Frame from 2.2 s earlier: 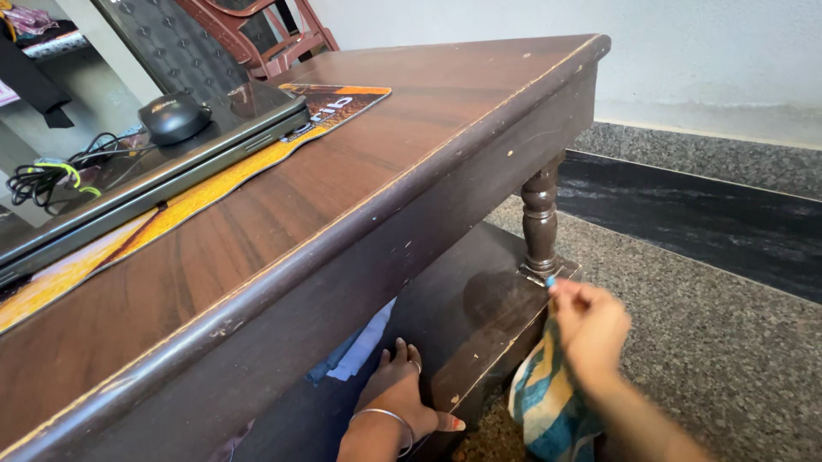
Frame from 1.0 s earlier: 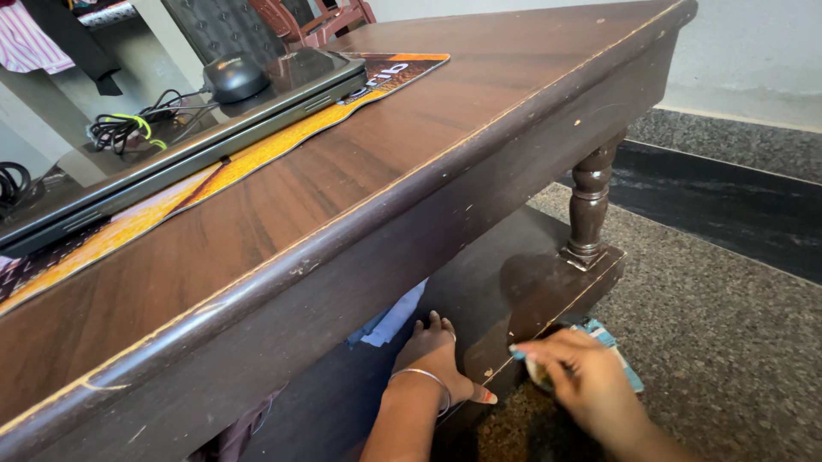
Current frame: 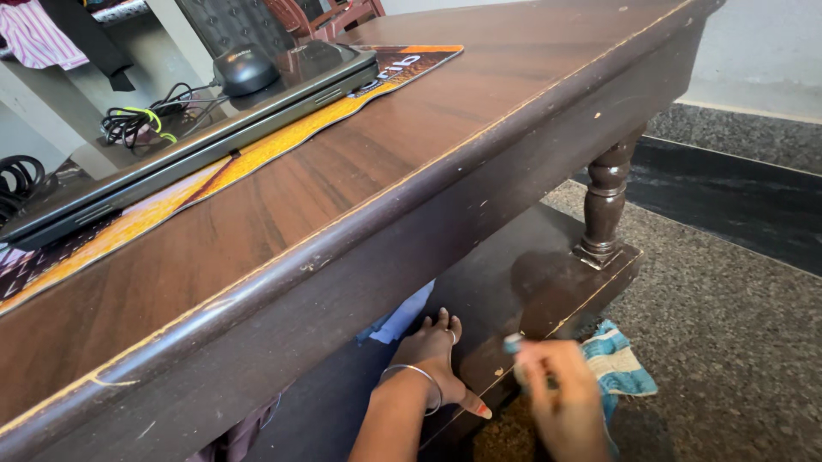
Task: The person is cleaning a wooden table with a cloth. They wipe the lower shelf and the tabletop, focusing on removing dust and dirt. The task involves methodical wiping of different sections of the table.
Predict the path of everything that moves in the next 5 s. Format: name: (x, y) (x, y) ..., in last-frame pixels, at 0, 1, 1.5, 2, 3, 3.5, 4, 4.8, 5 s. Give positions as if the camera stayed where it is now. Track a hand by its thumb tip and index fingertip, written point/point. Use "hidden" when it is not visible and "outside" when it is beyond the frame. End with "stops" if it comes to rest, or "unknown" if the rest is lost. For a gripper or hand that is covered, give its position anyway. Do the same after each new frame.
blue and white striped cloth: (609, 366) (577, 381) (604, 339) (607, 338) (595, 301) (590, 294) (609, 304) (594, 296) (576, 318)
left hand: (485, 421)/(450, 312) (481, 422)/(447, 319) (481, 422)/(448, 315) (481, 419)/(451, 315) (473, 417)/(447, 322) (471, 412)/(448, 324) (474, 411)/(448, 321) (482, 417)/(449, 321) (481, 419)/(450, 320)
right hand: (526, 360)/(527, 346) (555, 295)/(542, 285) (517, 362)/(496, 339) (487, 370)/(477, 325) (502, 262)/(545, 264) (510, 253)/(548, 253) (499, 319)/(497, 277) (509, 305)/(521, 289) (485, 281)/(480, 251)

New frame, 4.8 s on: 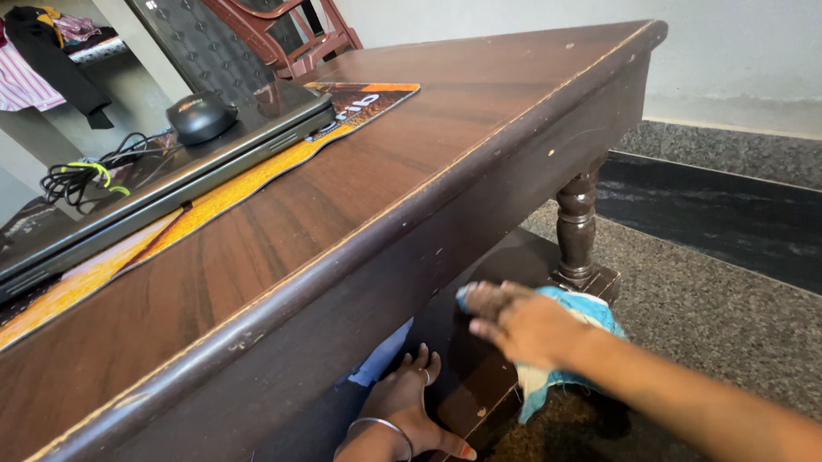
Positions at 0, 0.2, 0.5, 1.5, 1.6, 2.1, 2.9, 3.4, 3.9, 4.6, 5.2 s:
blue and white striped cloth: (574, 321) (557, 345) (574, 334) (576, 317) (563, 324) (588, 355) (583, 407) (583, 432) (552, 441) (559, 436) (563, 436)
left hand: (465, 459)/(430, 353) (463, 461)/(431, 352) (470, 450)/(433, 352) (397, 293)/(388, 289) (396, 296)/(387, 291) (389, 353)/(415, 305) (378, 433)/(369, 387) (401, 438)/(364, 388) stops
right hand: (489, 335)/(502, 316) (464, 311)/(458, 279) (461, 368)/(439, 344) (435, 304)/(424, 285) (419, 334)/(415, 317) (483, 364)/(467, 338) (460, 397)/(446, 359) outside/(434, 422) outside/(417, 430) outside/(483, 429) outside/(483, 431)

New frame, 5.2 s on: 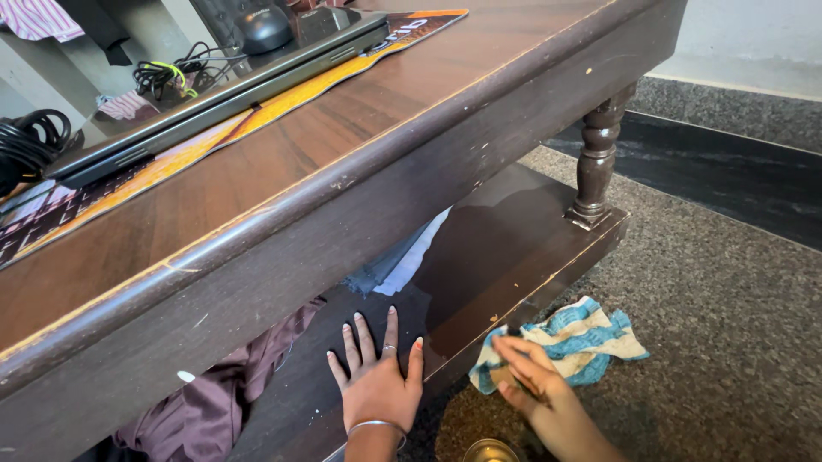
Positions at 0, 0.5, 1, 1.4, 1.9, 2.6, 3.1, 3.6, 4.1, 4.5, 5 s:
blue and white striped cloth: (565, 344) (583, 339) (572, 342) (560, 343) (566, 335) (574, 338) (557, 342) (522, 355) (487, 332) (511, 308) (475, 336)
folded blue garment: (401, 261) (401, 261) (401, 261) (401, 261) (401, 261) (401, 261) (401, 261) (401, 261) (401, 261) (400, 259) (384, 270)
left hand: (419, 344)/(388, 305) (418, 345)/(388, 304) (417, 346)/(387, 304) (417, 345)/(386, 304) (416, 344)/(386, 305) (416, 343)/(387, 304) (416, 343)/(386, 304) (416, 343)/(387, 304) (408, 320)/(394, 280) (380, 287)/(373, 274) (378, 315)/(359, 295)
right hand: (500, 380)/(493, 341) (536, 348)/(529, 311) (525, 392)/(495, 343) (561, 366)/(525, 313) (571, 379)/(514, 336) (542, 379)/(489, 346) (556, 368)/(498, 323) (487, 305)/(474, 275) (464, 313)/(442, 287) (415, 318)/(397, 292) (423, 292)/(410, 267)

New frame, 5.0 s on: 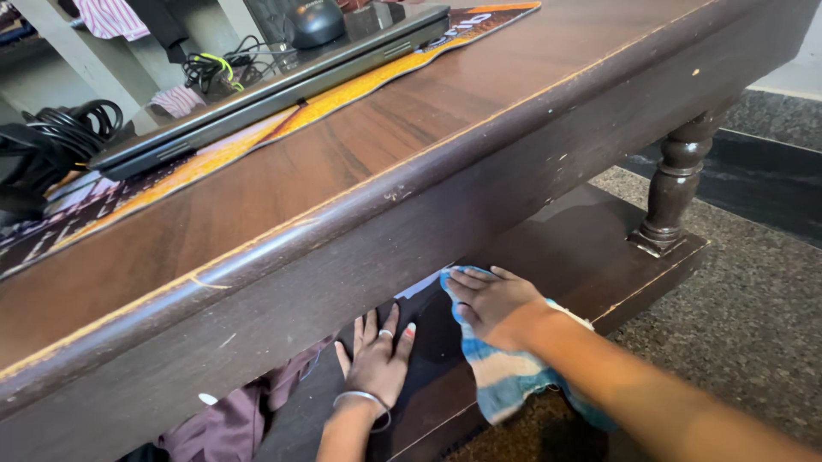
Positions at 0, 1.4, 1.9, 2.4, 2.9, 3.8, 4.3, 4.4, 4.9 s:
blue and white striped cloth: (514, 363) (561, 390) (546, 406) (580, 379) (576, 389) (556, 398) (538, 370) (534, 369) (502, 389)
folded blue garment: (421, 284) (428, 265) stops
left hand: (411, 329)/(393, 306) (410, 359)/(377, 331) (413, 376)/(374, 331) (412, 374)/(373, 328) (415, 372)/(378, 327) (394, 356)/(376, 325) (396, 357)/(380, 326) (394, 352)/(379, 327) (403, 356)/(379, 325)
right hand: (461, 310)/(447, 282) (539, 365)/(495, 334) (539, 403)/(497, 390) (521, 409)/(470, 418) (548, 404)/(492, 408) (468, 432)/(420, 403) (430, 376)/(417, 332) (428, 394)/(406, 354) (437, 355)/(425, 318)

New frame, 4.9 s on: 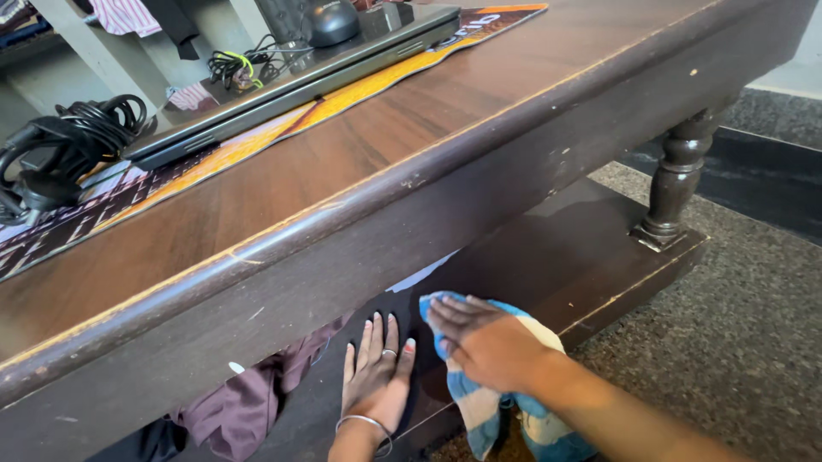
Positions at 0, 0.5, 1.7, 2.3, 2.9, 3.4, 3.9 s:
blue and white striped cloth: (507, 379) (586, 376) (564, 409) (610, 348) (580, 351) (616, 354) (624, 357)
left hand: (411, 348)/(388, 318) (417, 354)/(386, 315) (423, 354)/(390, 317) (421, 350)/(397, 329) (418, 420)/(400, 352) (417, 456)/(401, 367) outside/(387, 379)
right hand: (445, 346)/(432, 310) (586, 304)/(590, 268) (487, 359)/(469, 327) (629, 312)/(598, 262) (578, 328)/(625, 269) (595, 300)/(653, 275) (609, 281)/(672, 257)

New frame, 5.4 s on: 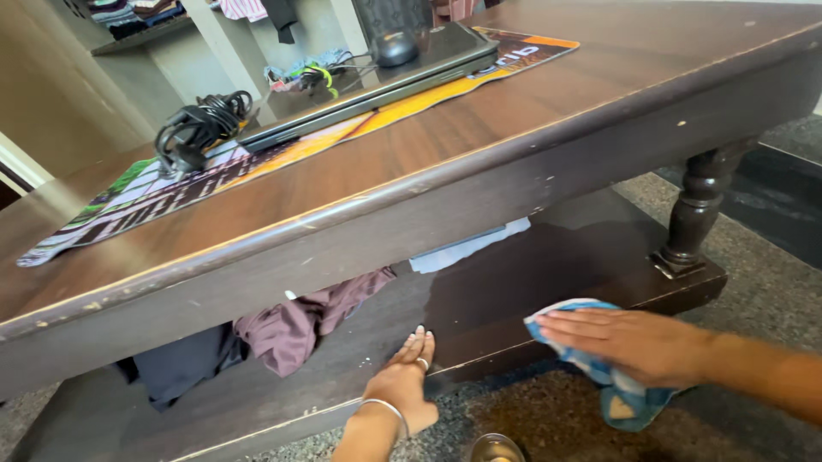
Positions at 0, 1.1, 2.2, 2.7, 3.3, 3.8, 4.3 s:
blue and white striped cloth: (610, 375) (529, 388) (514, 379) (515, 384) (503, 384) (522, 380) (552, 382)
left hand: (425, 403)/(427, 334) (416, 397)/(409, 329) (373, 396)/(370, 341) (370, 390)/(372, 339) stops
right hand: (600, 366)/(538, 324) (472, 415)/(432, 368) (442, 327)/(444, 289) (449, 374)/(420, 354) (472, 381)/(412, 374) (484, 381)/(434, 390) (540, 374)/(483, 373)

